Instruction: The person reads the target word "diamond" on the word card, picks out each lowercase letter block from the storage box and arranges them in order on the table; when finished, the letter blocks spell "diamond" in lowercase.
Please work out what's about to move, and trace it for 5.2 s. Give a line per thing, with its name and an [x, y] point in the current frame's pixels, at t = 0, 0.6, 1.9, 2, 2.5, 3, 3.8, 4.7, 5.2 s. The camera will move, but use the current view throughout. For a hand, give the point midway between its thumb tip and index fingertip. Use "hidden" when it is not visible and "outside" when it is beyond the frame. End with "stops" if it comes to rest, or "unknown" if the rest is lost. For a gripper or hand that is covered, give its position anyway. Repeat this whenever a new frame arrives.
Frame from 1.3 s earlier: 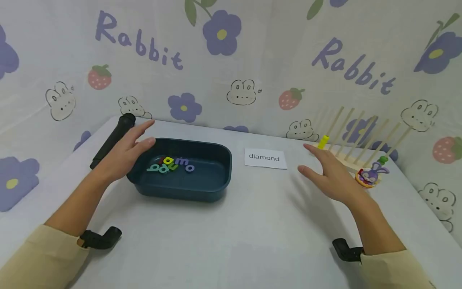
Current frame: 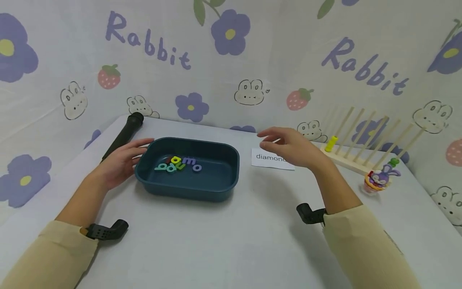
right hand: [261, 142] [235, 139] [194, 142] [193, 142] [189, 147] [185, 154] [181, 163] [185, 170] [185, 165]

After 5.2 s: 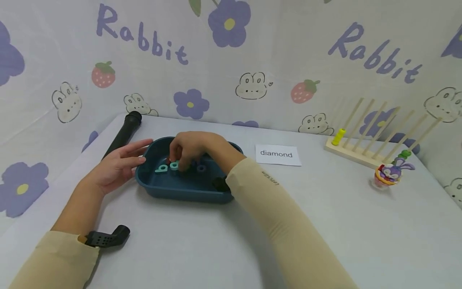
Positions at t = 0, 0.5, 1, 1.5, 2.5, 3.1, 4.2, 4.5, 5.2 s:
teal letter d: [174, 166] [177, 156] [187, 152] [196, 148] [236, 155] [256, 167] [262, 181] [262, 184] [262, 187]
right hand: [186, 165] [189, 156] [197, 152] [205, 148] [241, 156] [260, 167] [266, 179] [266, 182] [266, 185]

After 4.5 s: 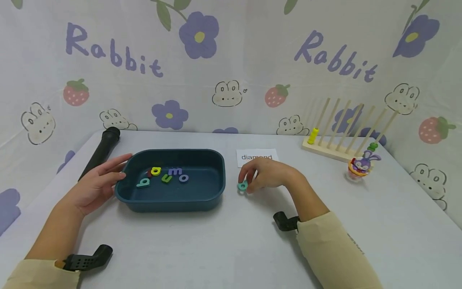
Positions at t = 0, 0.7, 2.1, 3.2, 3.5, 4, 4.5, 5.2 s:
right hand: [247, 184] [247, 187] [227, 157] [177, 147] [165, 148] [159, 157] [163, 164] [160, 172]

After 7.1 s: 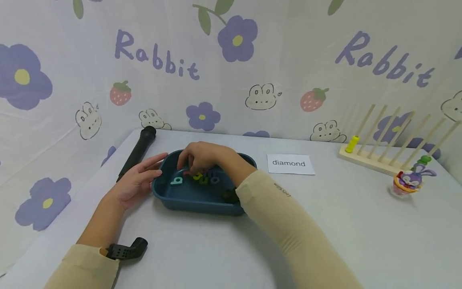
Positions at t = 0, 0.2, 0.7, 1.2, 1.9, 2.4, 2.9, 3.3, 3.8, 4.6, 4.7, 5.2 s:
red letter i: [186, 173] [186, 171] [186, 168] [189, 158] [206, 150] [228, 151] [245, 159] [260, 168] [276, 177] [283, 194] stops
right hand: [193, 170] [194, 169] [195, 169] [196, 158] [211, 154] [231, 155] [247, 161] [262, 169] [277, 179] [285, 191] stops

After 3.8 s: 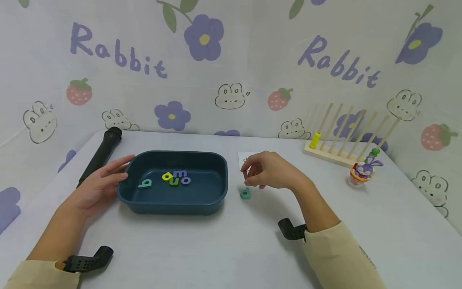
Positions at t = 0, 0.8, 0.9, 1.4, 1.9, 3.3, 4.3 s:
red letter i: [245, 174] [253, 190] [253, 190] [252, 192] [252, 193] [252, 192] hidden
right hand: [247, 176] [256, 187] [255, 188] [254, 189] [255, 190] [245, 173] [207, 152]

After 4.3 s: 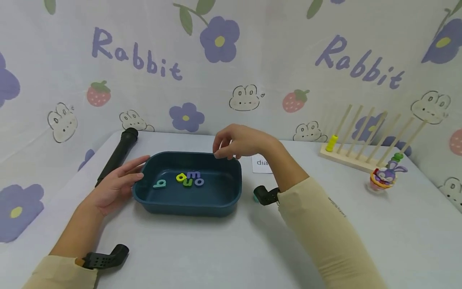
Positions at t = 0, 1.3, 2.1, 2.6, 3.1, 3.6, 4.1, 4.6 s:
yellow letter a: [181, 177] [181, 177] [181, 177] [181, 179] [182, 180] [182, 179] [179, 169] [178, 157]
right hand: [221, 154] [183, 162] [187, 174] [188, 179] [189, 179] [189, 179] [186, 170] [184, 161]

